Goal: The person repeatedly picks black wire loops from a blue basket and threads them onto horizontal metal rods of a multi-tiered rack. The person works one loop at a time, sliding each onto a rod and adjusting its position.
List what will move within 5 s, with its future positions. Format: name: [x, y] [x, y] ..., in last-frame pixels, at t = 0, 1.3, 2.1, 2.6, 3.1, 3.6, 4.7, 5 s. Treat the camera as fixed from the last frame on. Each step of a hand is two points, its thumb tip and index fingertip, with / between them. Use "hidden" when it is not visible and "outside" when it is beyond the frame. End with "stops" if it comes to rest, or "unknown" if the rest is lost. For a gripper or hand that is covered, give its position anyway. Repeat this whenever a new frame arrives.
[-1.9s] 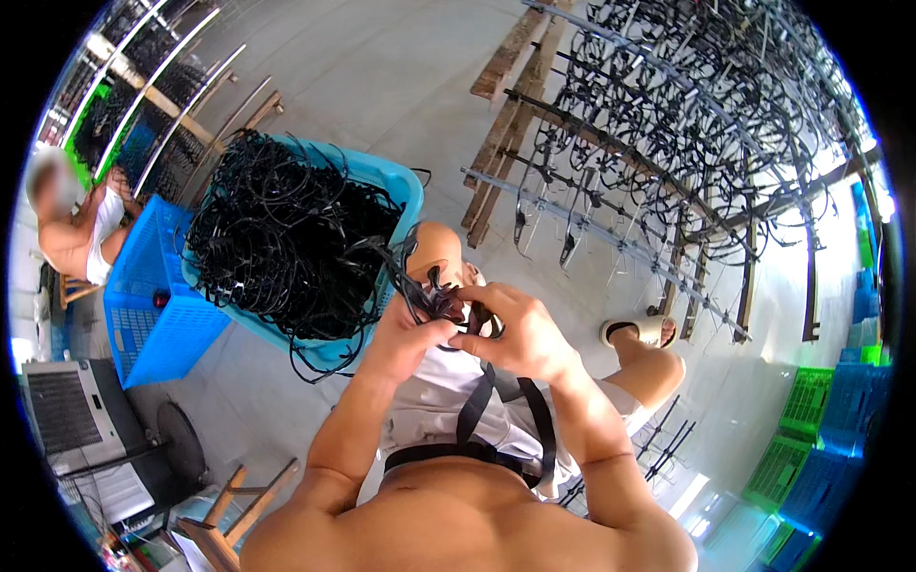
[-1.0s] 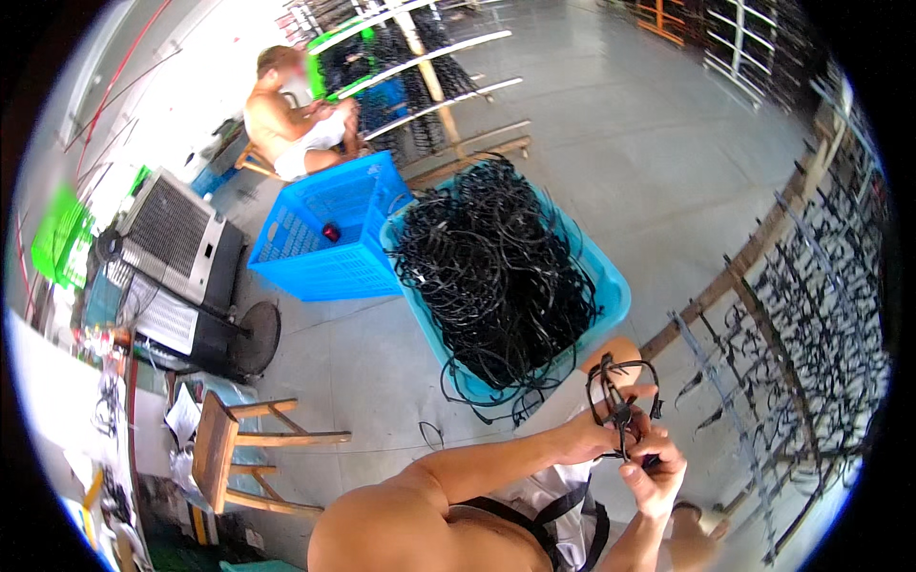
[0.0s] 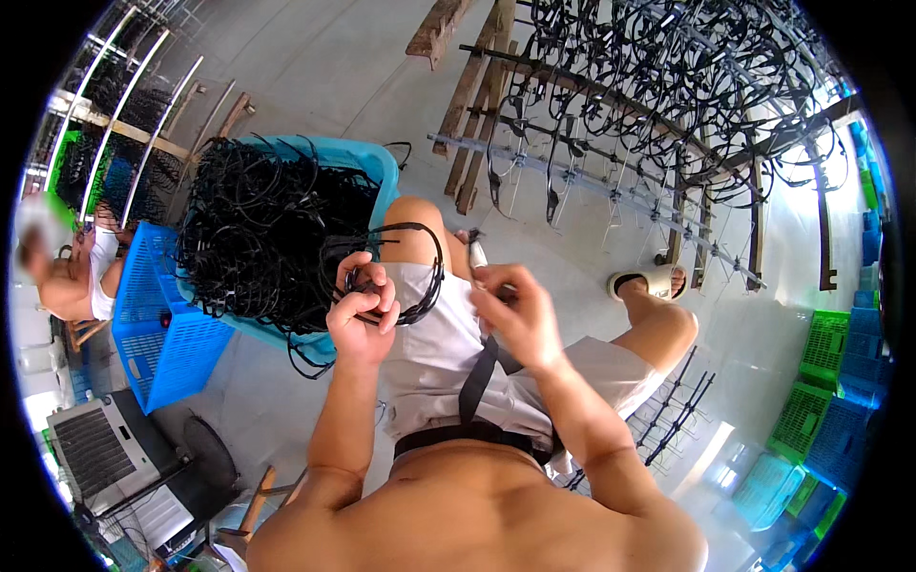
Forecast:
black plastic loop frame: [477, 272] [598, 183] [606, 177] [604, 174] [608, 173] [605, 189] [610, 178] [610, 178]
black plastic loop frame: hidden hidden hidden hidden hidden hidden [568, 339] [591, 291]
bunch of black loop frames: [386, 275] [531, 269] [536, 264] [535, 260] [535, 262] [540, 252] [542, 279] [518, 267]
left hand: [370, 301]/[363, 254] [578, 257]/[574, 241] [586, 250]/[578, 239] [585, 247]/[579, 239] [586, 249]/[577, 241] [593, 239]/[581, 226] [538, 299]/[569, 268] [521, 309]/[538, 279]
right hand: [472, 293]/[482, 282] [603, 160]/[597, 155] [610, 166]/[606, 159] [603, 166]/[600, 160] [606, 175]/[604, 167] [611, 186]/[604, 182] [551, 326]/[554, 305] [548, 333]/[551, 314]

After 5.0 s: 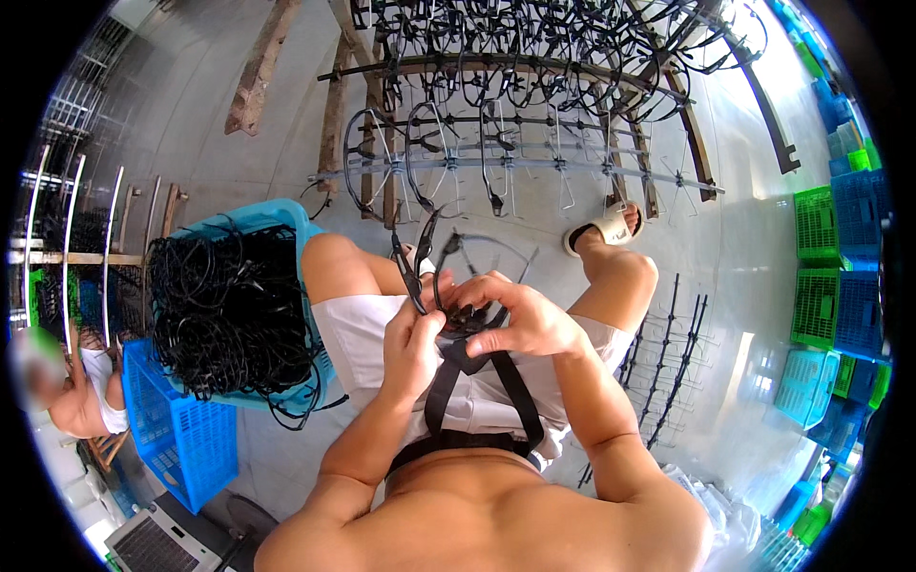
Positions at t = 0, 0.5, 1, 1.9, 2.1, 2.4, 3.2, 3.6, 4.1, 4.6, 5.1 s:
black plastic loop frame: [484, 279] [474, 261] [516, 275] [542, 151] [544, 150] [544, 150] [548, 163] [551, 153] stops
black plastic loop frame: hidden hidden hidden hidden hidden hidden hidden [545, 277] [710, 190] [589, 167] [591, 160]
bunch of black loop frames: [421, 275] [412, 321] [380, 364] [504, 265] [501, 264] [500, 265] [499, 236] [507, 232] [508, 296] [544, 236] [547, 231]
left hand: [436, 315]/[447, 278] [428, 356]/[432, 345] [436, 394]/[439, 329] [560, 231]/[559, 218] [558, 230]/[556, 222] [557, 229]/[553, 222] [551, 217]/[549, 210] [525, 253]/[548, 230] [532, 355]/[547, 285] [600, 236]/[596, 220] [608, 225]/[603, 220]
right hand: [466, 332]/[466, 311] [492, 266]/[479, 275] [552, 293]/[524, 296] [550, 141]/[543, 150] [553, 142]/[546, 149] [555, 144]/[548, 149] [561, 157]/[555, 162] [555, 276]/[532, 264] [719, 203]/[696, 198] [599, 137]/[593, 141] [598, 141]/[597, 144]

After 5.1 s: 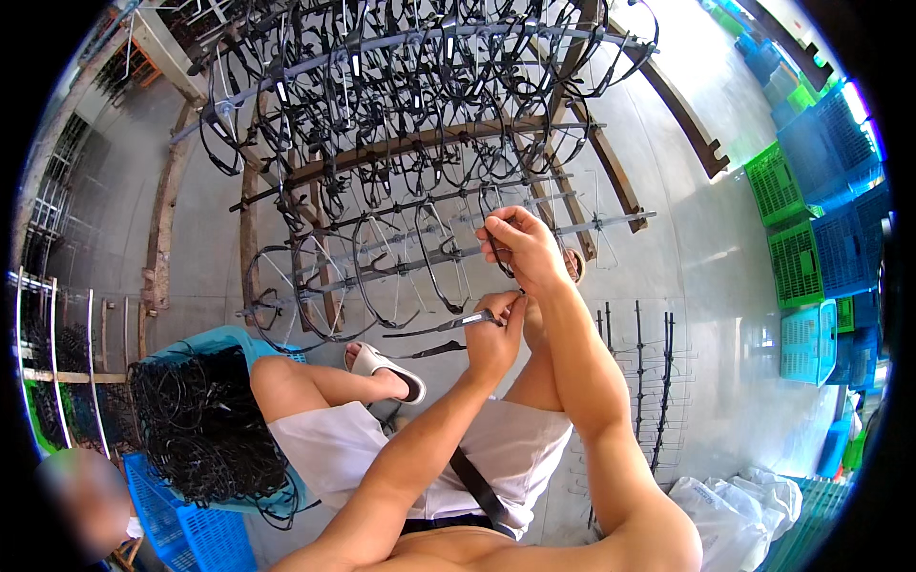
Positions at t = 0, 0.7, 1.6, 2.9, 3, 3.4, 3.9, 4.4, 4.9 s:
black plastic loop frame: [491, 237] [500, 255] hidden [495, 245] [495, 245] hidden hidden hidden hidden
bunch of black loop frames: [461, 323] [463, 305] [705, 271] [561, 236] [561, 239] [567, 229] hidden hidden hidden
left hand: [523, 301]/[517, 296] [529, 294]/[525, 290] [572, 367]/[568, 356] [578, 283]/[568, 275] [576, 283]/[571, 279] [586, 274]/[581, 277] [434, 425]/[430, 409] [313, 515]/[297, 521] [347, 466]/[349, 462]
right hand: [492, 217]/[492, 219] [504, 239]/[504, 243] [691, 281]/[684, 261] [565, 223]/[564, 226] [567, 222]/[564, 227] [581, 221]/[578, 222] [575, 236]/[593, 213] [309, 450]/[265, 437] [314, 458]/[275, 456]

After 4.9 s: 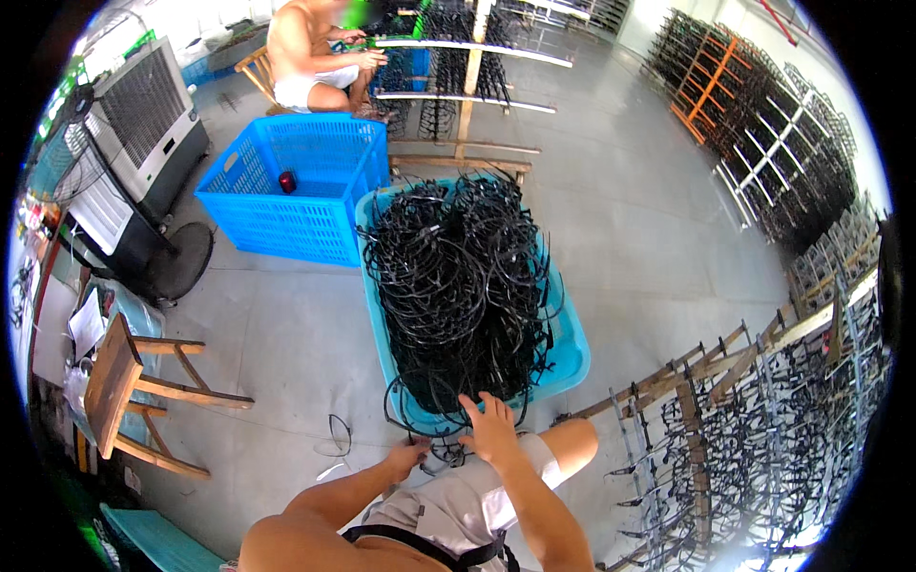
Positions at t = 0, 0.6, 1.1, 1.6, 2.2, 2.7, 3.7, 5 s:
black plastic loop frame: hidden hidden hidden hidden [503, 308] [548, 300] outside outside
black plastic loop frame: hidden hidden hidden hidden [491, 328] [498, 344] [597, 562] outside
left hand: [428, 446]/[428, 443] [409, 402]/[414, 423] [410, 384]/[428, 387] [448, 329]/[471, 341] [498, 348]/[499, 306] [493, 341]/[498, 328] outside outside
right hand: [463, 438]/[464, 398] [464, 402]/[477, 373] [425, 432]/[443, 392] [493, 344]/[492, 337] [520, 309]/[513, 292] [559, 316]/[559, 301] outside outside

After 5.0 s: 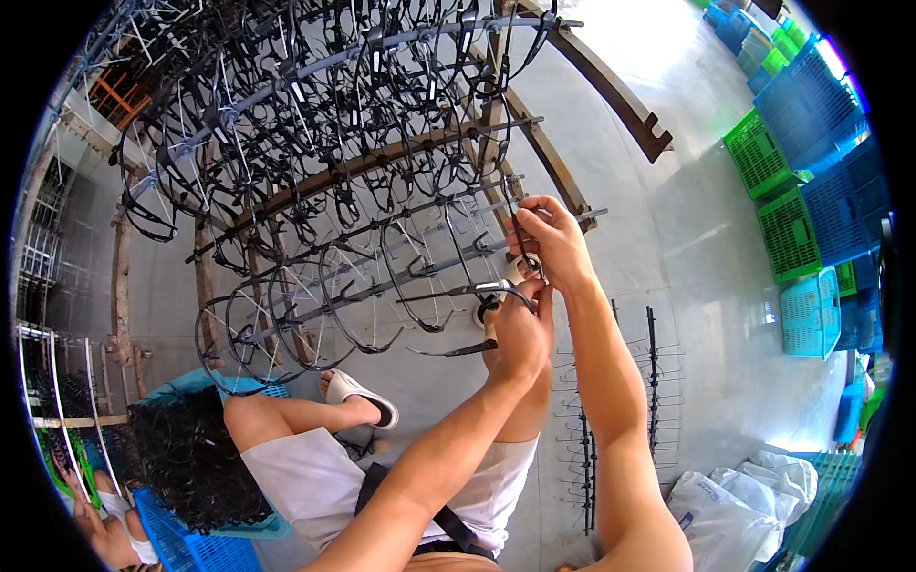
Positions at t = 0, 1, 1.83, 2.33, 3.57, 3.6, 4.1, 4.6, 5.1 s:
black plastic loop frame: [517, 232] [529, 245] [508, 248] [495, 249] [495, 249] [495, 249] [495, 249] hidden hidden
black plastic loop frame: [479, 293] [497, 308] [458, 454] [636, 291] [550, 185] [550, 185] [564, 195] [574, 203] [558, 188]
gray metal rod with wire prongs: [408, 277] [408, 277] [408, 277] [408, 277] [425, 273] [424, 273] [426, 273] [404, 252] [404, 252]
left hand: [548, 290]/[541, 287] [556, 284]/[545, 272] [484, 461]/[481, 432] [528, 319]/[517, 291] [574, 273]/[572, 267] [574, 273]/[572, 267] [575, 265]/[573, 263] [577, 257]/[577, 251] [583, 274]/[581, 272]
right hand: [521, 210]/[520, 206] [537, 220]/[535, 220] [453, 475]/[444, 421] [649, 312]/[628, 317] [567, 204]/[556, 203] [566, 203]/[555, 203] [589, 229]/[573, 224] [589, 256]/[581, 243] [606, 246]/[598, 227]

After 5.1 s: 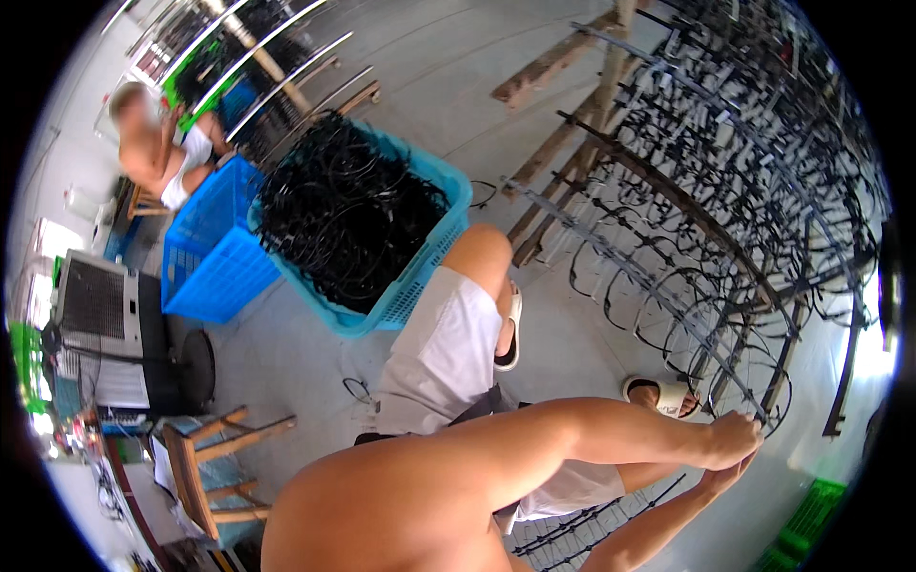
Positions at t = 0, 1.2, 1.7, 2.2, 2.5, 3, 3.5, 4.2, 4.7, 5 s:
black plastic loop frame: [773, 386] [754, 380] stops
black plastic loop frame: hidden hidden hidden [381, 236] [416, 245] [530, 309] [771, 395] [780, 402] [780, 404] [776, 393]
black plastic loop frame: hidden hidden [332, 266] [353, 245] [385, 275] [486, 287] [535, 273] [541, 299] [530, 303] [533, 302]
left hand: [746, 445]/[744, 444] [378, 300]/[376, 276] [335, 239]/[343, 254] [376, 237]/[383, 235] [427, 283]/[428, 279] [504, 292]/[502, 300] [566, 263]/[571, 247] [594, 286]/[598, 276] [595, 291]/[594, 283] [592, 293]/[592, 286]
right hand: [747, 445]/[755, 431] [773, 442]/[770, 434] [492, 314]/[494, 293] [391, 267]/[394, 260] [442, 246]/[439, 244] [593, 278]/[567, 290] [762, 438]/[755, 431] [766, 394]/[757, 389] [773, 386]/[763, 380] [770, 378]/[759, 372]

